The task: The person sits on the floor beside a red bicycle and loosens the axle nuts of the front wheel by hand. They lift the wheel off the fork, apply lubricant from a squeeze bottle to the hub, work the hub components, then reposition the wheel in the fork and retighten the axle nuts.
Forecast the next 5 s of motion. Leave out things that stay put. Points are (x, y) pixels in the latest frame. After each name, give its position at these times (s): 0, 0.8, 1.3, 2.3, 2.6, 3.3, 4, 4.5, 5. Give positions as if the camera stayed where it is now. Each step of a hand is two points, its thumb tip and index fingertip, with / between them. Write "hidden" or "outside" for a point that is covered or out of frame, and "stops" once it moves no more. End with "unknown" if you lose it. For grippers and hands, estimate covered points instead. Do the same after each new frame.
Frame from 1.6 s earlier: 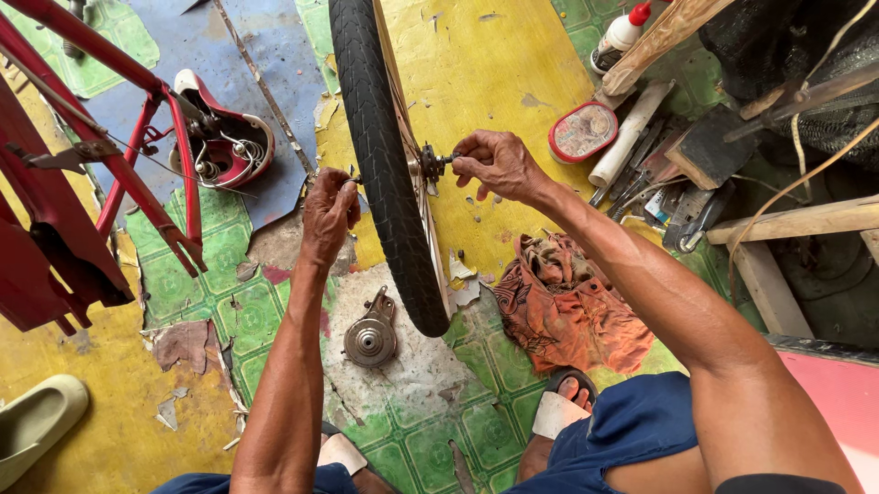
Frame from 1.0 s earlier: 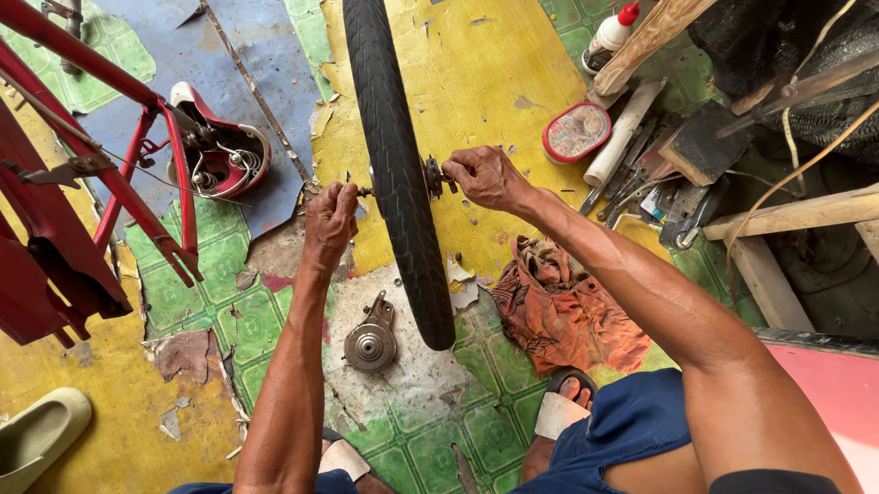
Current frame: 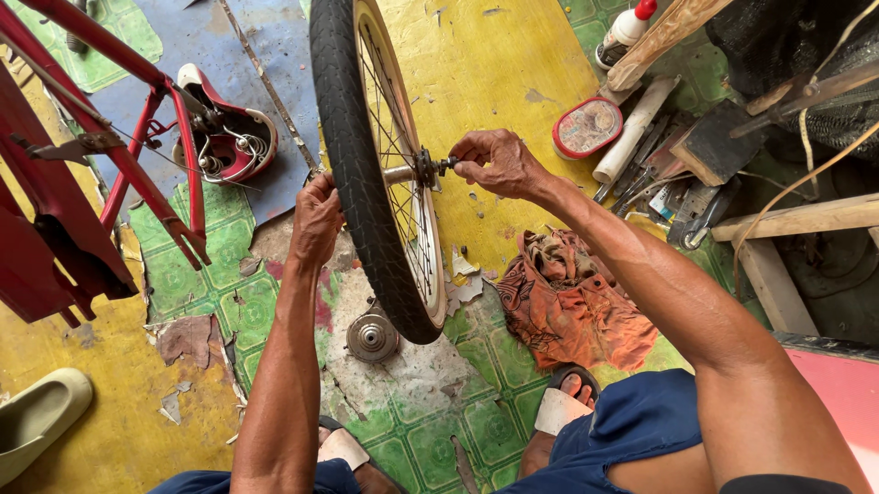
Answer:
bicycle wheel with black tire: (382, 167) (402, 164) (401, 165) (401, 162) (398, 162) (407, 159) (417, 172) (433, 133) (432, 137)
left hand: (349, 169)/(357, 168) (359, 166)/(358, 192) (360, 162)/(360, 190) (363, 164)/(362, 186) (355, 162)/(360, 171) (351, 149)/(357, 188) (360, 143)/(368, 157) (277, 97)/(295, 87) (389, 110)/(396, 112)
right hand: (460, 166)/(456, 161) (466, 164)/(463, 157) (464, 159)/(458, 155) (464, 158)/(459, 150) (465, 161)/(461, 150) (468, 144)/(468, 89) (456, 150)/(428, 69) (487, 121)/(513, 47) (412, 124)/(457, 37)

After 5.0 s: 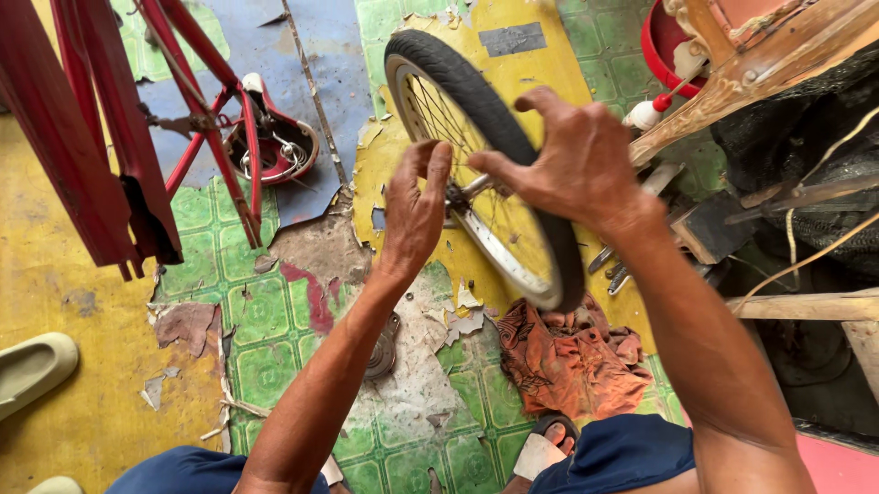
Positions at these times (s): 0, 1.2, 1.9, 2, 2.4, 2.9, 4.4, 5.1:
bicycle wheel with black tire: (481, 176) (458, 284) (350, 379) (332, 377) (298, 338) (275, 325) (307, 300) (333, 295)
left hand: (444, 147)/(446, 150) (449, 189)/(453, 217) (334, 446)/(338, 384) (316, 431)/(317, 375) (264, 352)/(240, 312) (245, 325)/(272, 309) (247, 331)/(255, 344) (245, 318)/(256, 344)
right hand: (468, 162)/(517, 99) (507, 256)/(494, 260) (420, 362)/(444, 352) (394, 362)/(421, 353) (356, 306)/(369, 311) (352, 261)/(352, 277) (326, 253)/(332, 268) (381, 285)/(385, 283)

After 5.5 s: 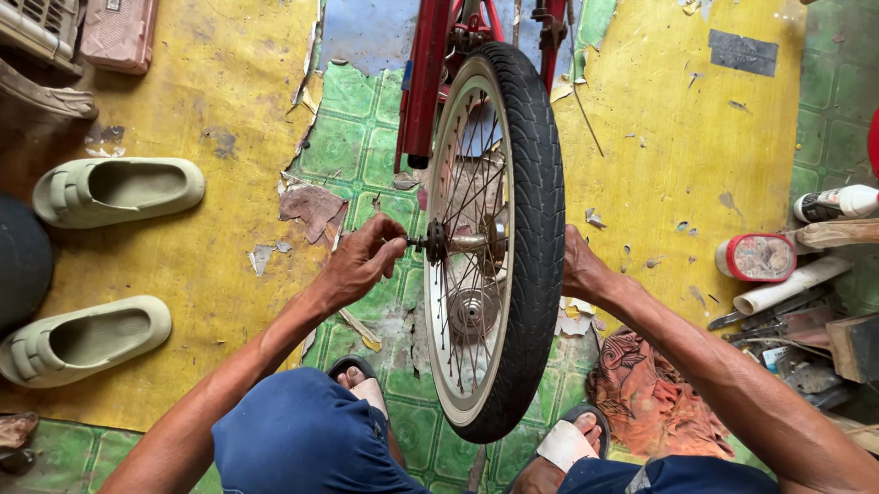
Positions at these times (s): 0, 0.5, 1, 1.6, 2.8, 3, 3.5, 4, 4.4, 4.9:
small metal axle nut: (413, 243) (411, 237) (404, 238) (405, 236) (400, 235) (404, 236) (398, 231) (397, 228) (393, 232) (388, 244)
left hand: (399, 240)/(399, 245) (400, 237)/(394, 248) (396, 223)/(387, 256) (394, 226)/(390, 245) (395, 217)/(395, 243) (395, 232)/(395, 235) (402, 237)/(399, 237) (399, 233)/(397, 228) (387, 213)/(386, 253) (391, 247)/(379, 247)
right hand: (524, 266)/(522, 245) (522, 266)/(523, 247) (515, 262)/(522, 251) (521, 258)/(532, 253) (525, 264)/(529, 248) (526, 263)/(527, 247) (523, 257)/(528, 239) (523, 256)/(529, 240) (526, 262)/(527, 242) (532, 256)/(532, 226)

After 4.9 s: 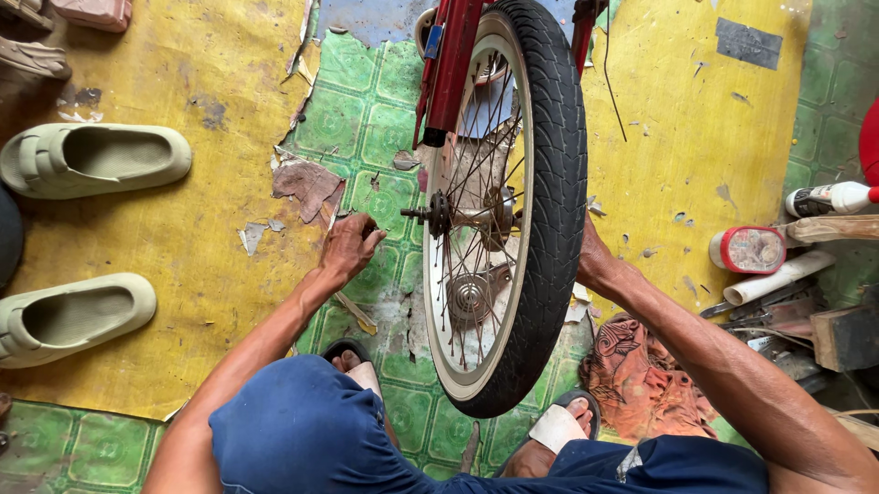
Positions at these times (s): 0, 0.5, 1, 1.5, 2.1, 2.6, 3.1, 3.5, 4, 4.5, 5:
bicycle wheel with black tire: (501, 213) (501, 212) (498, 212) (497, 210) (492, 210) (489, 210) (499, 206) (484, 208) (479, 207) stops
left hand: (389, 228)/(376, 228) (406, 233)/(398, 192) (411, 211)/(408, 209) (419, 224)/(422, 197) (419, 222)/(417, 203) (409, 222)/(405, 200) (417, 208)/(406, 161) (431, 152)/(403, 139) (431, 127)/(398, 134) (419, 169)/(416, 127) (398, 157)/(413, 96)
right hand: (535, 241)/(537, 211) (534, 237)/(532, 212) (528, 245)/(532, 228) (525, 244)/(531, 227) (519, 236)/(525, 226) (517, 235)/(526, 228) (527, 239)/(533, 222) (517, 230)/(523, 222) (525, 216)/(543, 233) (522, 219)/(527, 229) (523, 218)/(529, 229)

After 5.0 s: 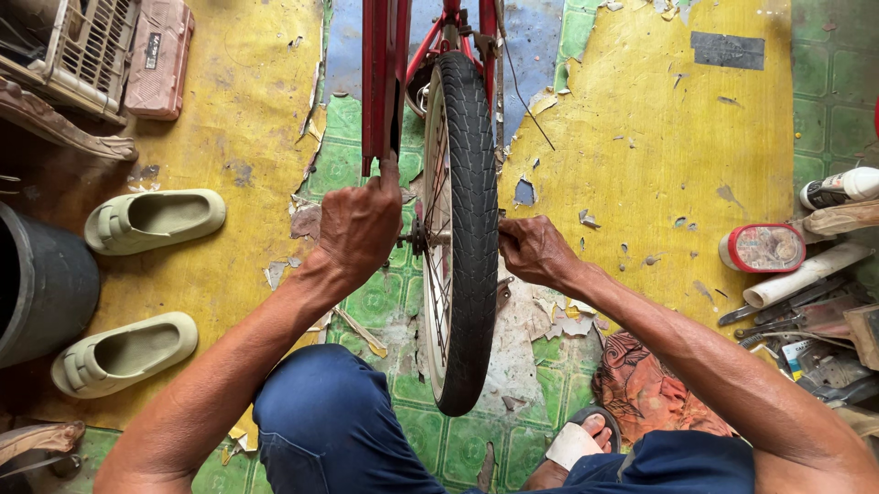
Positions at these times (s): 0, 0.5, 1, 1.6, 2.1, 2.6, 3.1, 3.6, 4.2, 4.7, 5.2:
bicycle wheel with black tire: (460, 235) (459, 234) (460, 234) (455, 232) (405, 233) (434, 229) (438, 231) (471, 266) (469, 226) (445, 236) (466, 243)
left hand: (379, 191)/(384, 139) (396, 191)/(386, 178) (392, 183)/(383, 181) (386, 191)/(377, 187) (389, 190)/(378, 189) (392, 192)/(372, 188) (395, 190)/(377, 188) (391, 191)/(371, 200) (393, 189)/(371, 162) (383, 180)/(382, 152) (389, 182)/(386, 157)
right hand: (505, 236)/(512, 246) (505, 234)/(512, 244) (504, 236)/(504, 224) (500, 219)/(490, 215) (367, 380)/(398, 263) (425, 337)/(467, 251) (448, 279)/(465, 220) (522, 199)/(506, 169) (542, 92)/(526, 115) (535, 125)/(507, 132) (564, 121)/(520, 133)

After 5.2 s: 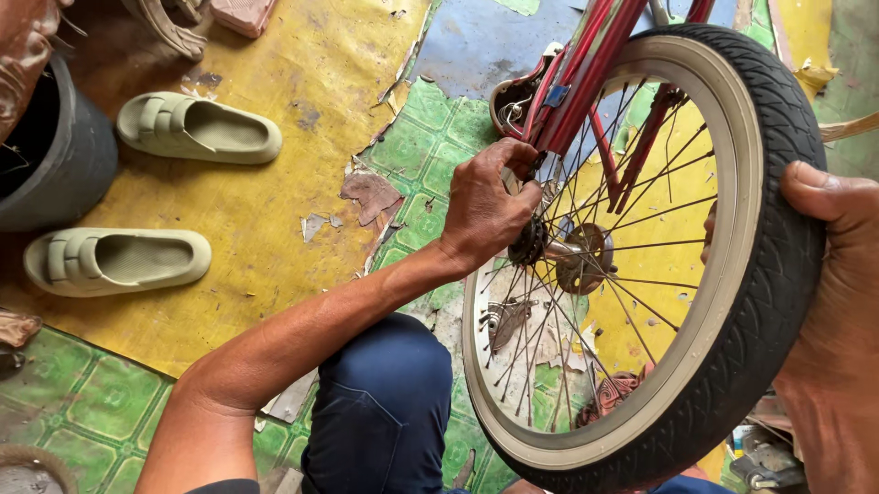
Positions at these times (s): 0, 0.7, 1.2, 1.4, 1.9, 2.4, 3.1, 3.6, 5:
bicycle wheel with black tire: (625, 258) (658, 217) (658, 224) (644, 234) (627, 228) (624, 226) (544, 261) (542, 247) (586, 255)
dark bicycle chain: (533, 167) (531, 163) (529, 167) (529, 168) (527, 174) (517, 176) (536, 174) (539, 182) (496, 174)
left hand: (529, 180)/(534, 158) (530, 178)/(530, 157) (525, 179)/(521, 158) (523, 179)/(524, 160) (526, 192)/(514, 191) (512, 190)/(507, 180) (531, 216)/(525, 186) (532, 202)/(523, 191) (501, 187)/(475, 163)
right hand: (796, 187)/(723, 182) (863, 78)/(783, 86) (844, 103)/(787, 101) (804, 150)/(768, 175) (765, 123)/(728, 136) (731, 149)/(704, 146) (611, 213)/(600, 196) (643, 199)/(648, 170) (623, 202)/(641, 160)

